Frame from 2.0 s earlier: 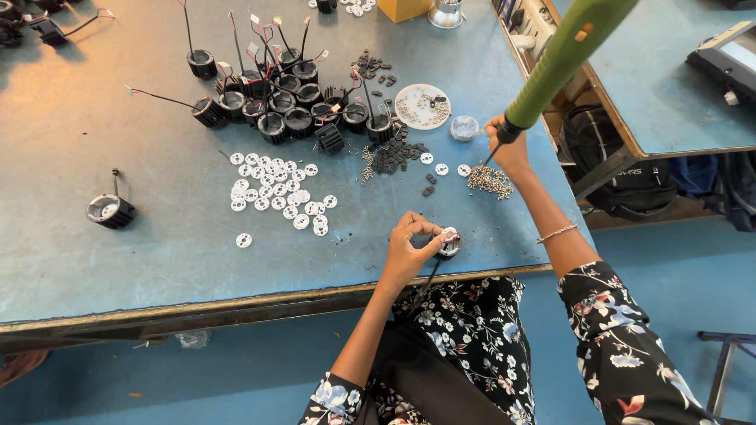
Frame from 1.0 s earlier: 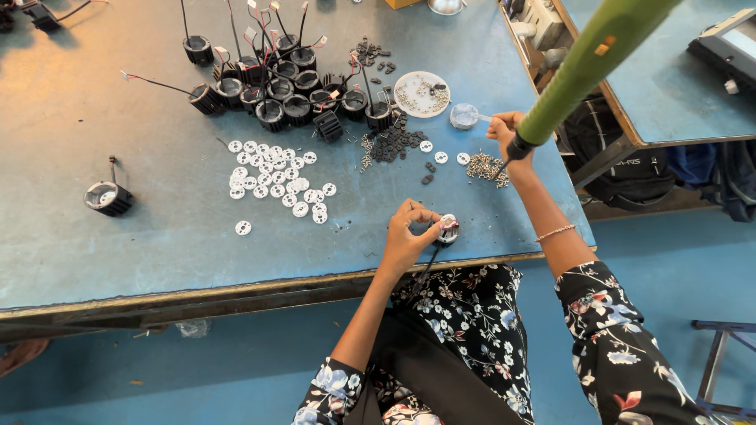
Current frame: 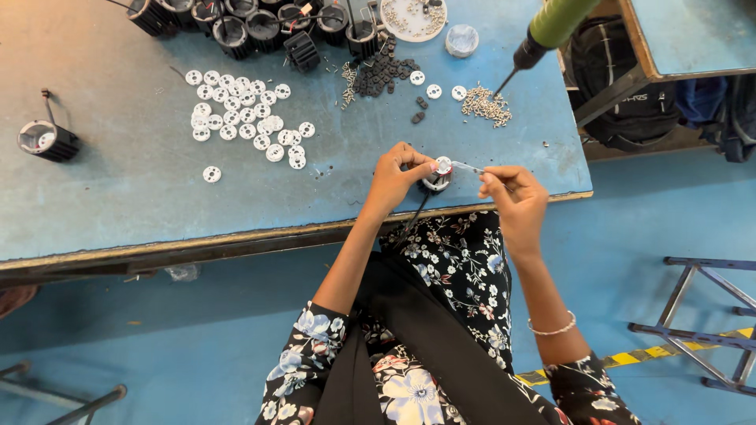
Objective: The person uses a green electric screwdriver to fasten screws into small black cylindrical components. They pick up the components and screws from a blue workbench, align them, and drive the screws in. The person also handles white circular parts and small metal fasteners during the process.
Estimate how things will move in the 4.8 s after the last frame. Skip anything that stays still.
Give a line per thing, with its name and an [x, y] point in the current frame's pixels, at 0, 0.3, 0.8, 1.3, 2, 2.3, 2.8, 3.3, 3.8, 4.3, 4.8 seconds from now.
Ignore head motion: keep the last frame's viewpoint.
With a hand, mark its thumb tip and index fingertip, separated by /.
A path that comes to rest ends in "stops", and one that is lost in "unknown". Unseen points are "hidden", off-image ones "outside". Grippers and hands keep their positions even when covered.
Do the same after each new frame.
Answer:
thin paste applicator stick: [468, 168] [462, 171] [458, 178] [457, 178] [463, 168] [458, 177] [458, 180] [458, 181] [472, 148] [474, 48] hidden
right hand: [489, 178]/[487, 173] [475, 179]/[477, 172] [468, 195]/[467, 184] [467, 196]/[465, 187] [479, 176]/[479, 169] [471, 190]/[472, 183] [474, 193]/[474, 186] [472, 196]/[472, 189] [489, 159]/[487, 157] [482, 39]/[483, 39] [458, 170]/[452, 155]

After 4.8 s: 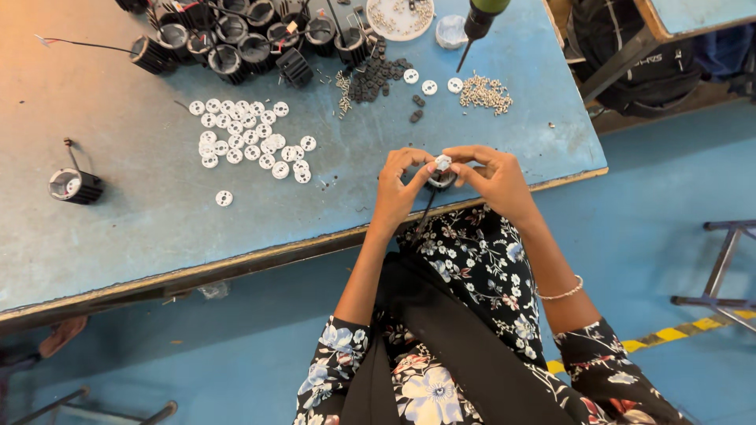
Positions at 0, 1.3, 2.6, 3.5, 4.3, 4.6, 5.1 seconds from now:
white round LED holder: [443, 163] [436, 168] [435, 166] [437, 176] [439, 186] stops
left hand: [433, 167]/[431, 164] [429, 182]/[428, 170] [430, 171]/[424, 166] [439, 201]/[430, 175] [440, 208]/[437, 186] [437, 207]/[438, 187] [443, 216]/[437, 189]
right hand: [455, 167]/[448, 152] [449, 166]/[448, 161] [441, 166]/[443, 165] [440, 171]/[441, 174] [445, 182]/[453, 186] [448, 182]/[455, 184] [464, 190]/[471, 196]

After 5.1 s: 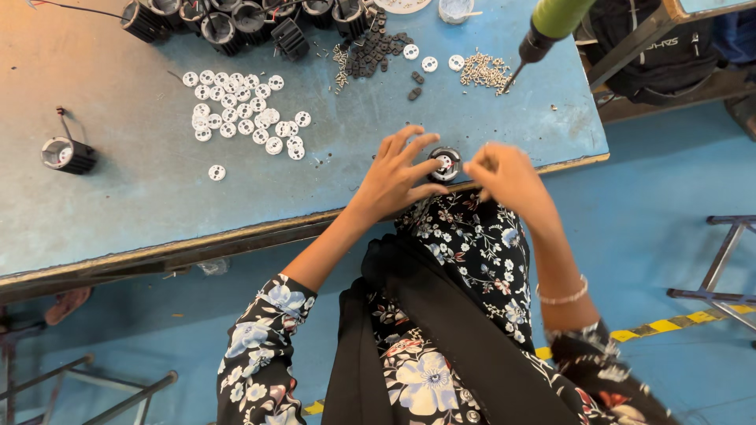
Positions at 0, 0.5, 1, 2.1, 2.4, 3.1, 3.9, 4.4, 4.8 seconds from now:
black cylindrical housing with wire: [443, 164] [446, 179] [434, 173] [431, 169] [432, 172] stops
white round LED holder: [444, 164] [445, 175] [434, 173] [431, 170] [430, 172] stops
small metal screw: hidden hidden hidden hidden hidden hidden [469, 99] [501, 96] [496, 88]
left hand: [444, 192]/[439, 164] [444, 202]/[438, 175] [442, 196]/[431, 175] [438, 191]/[428, 169] [438, 194]/[428, 169] [437, 196]/[431, 174] stops
right hand: [466, 166]/[474, 173] [441, 203]/[428, 203] [471, 164]/[468, 156] [468, 130]/[465, 128] [467, 129]/[465, 126] [469, 130]/[465, 127] [472, 92]/[476, 92] [505, 100]/[502, 95] [497, 84]/[498, 80]

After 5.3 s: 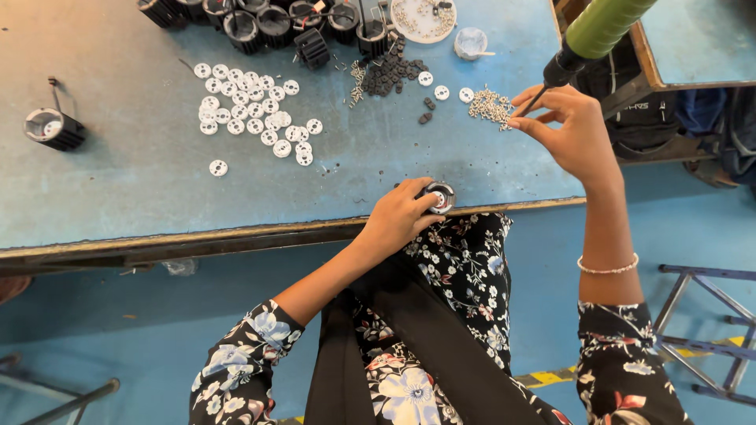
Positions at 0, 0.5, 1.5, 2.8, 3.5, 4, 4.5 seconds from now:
green electric screwdriver: [600, 26] [564, 78] [565, 155] [610, 126] [633, 77] [651, 89] [640, 115]
small metal screw: [510, 123] [490, 149] [435, 192] hidden hidden hidden hidden
small metal screw: hidden hidden hidden hidden hidden [486, 115] [467, 185]
left hand: [440, 220]/[436, 198] [442, 222]/[437, 200] [445, 226]/[438, 208] [446, 215]/[438, 195] [485, 129]/[483, 125] [489, 120]/[483, 112] [466, 186]/[461, 158]
right hand: [511, 122]/[514, 110] [601, 39]/[577, 42] [606, 174]/[539, 148] [690, 126]/[605, 112] [659, 82]/[609, 68] [666, 105]/[610, 94] [738, 133]/[624, 113]

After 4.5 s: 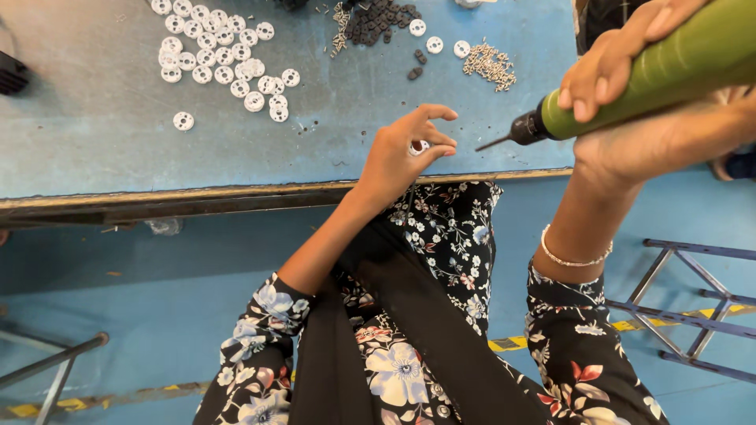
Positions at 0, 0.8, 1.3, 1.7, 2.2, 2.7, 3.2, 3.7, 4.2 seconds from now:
green electric screwdriver: [661, 68] [634, 63] [622, 76] [618, 83] [609, 80] [584, 74] [581, 69] [591, 68] [607, 88]
black cylindrical housing with wire: [418, 148] [418, 148] [441, 158] stops
white round LED holder: [419, 148] [419, 148] [440, 162] stops
small metal screw: [456, 148] [434, 151] [444, 149] [445, 150] [450, 149] hidden hidden hidden hidden
left hand: [455, 150]/[451, 117] [443, 171]/[404, 104] [439, 183]/[440, 153] [436, 193]/[439, 164] [439, 193]/[437, 166] [439, 186]/[437, 164] stops
right hand: outside/[643, 65] outside/[607, 64] [689, 111]/[580, 75] [667, 117]/[567, 85] [626, 116]/[543, 87] [592, 112]/[523, 85] [587, 106]/[517, 87] [615, 101]/[528, 79] [632, 123]/[543, 92]

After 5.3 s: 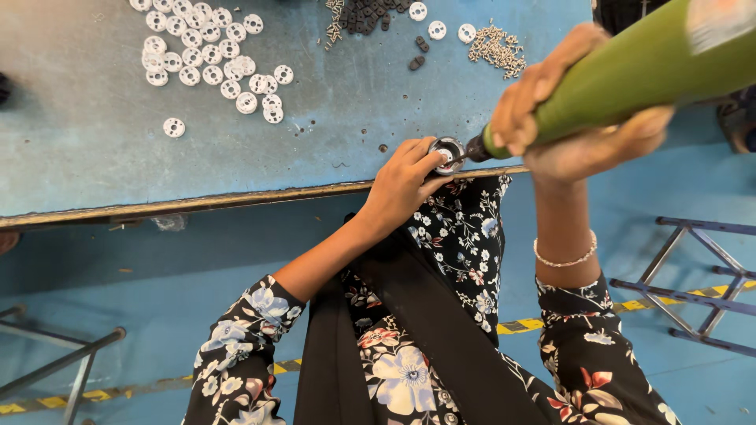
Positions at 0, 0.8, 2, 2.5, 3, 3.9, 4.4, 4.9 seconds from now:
green electric screwdriver: [626, 73] outside stops
black cylindrical housing with wire: [445, 156] [447, 172] [436, 191] [429, 188] [460, 190] [442, 181] [434, 178] [432, 187]
white round LED holder: [444, 157] [445, 169] hidden hidden hidden hidden [434, 177] [431, 186]
left hand: [446, 180]/[441, 157] [450, 192]/[438, 143] [430, 154]/[414, 206] [424, 150]/[422, 209] [426, 174]/[458, 228] [447, 181]/[431, 161] [421, 151]/[417, 172] [418, 162]/[424, 181]
right hand: [677, 131]/[552, 92] [448, 197]/[453, 165] [453, 206]/[453, 196] [442, 214]/[449, 207] [473, 213]/[482, 200] [478, 172]/[455, 172] [462, 186]/[455, 181] [465, 190]/[459, 184]

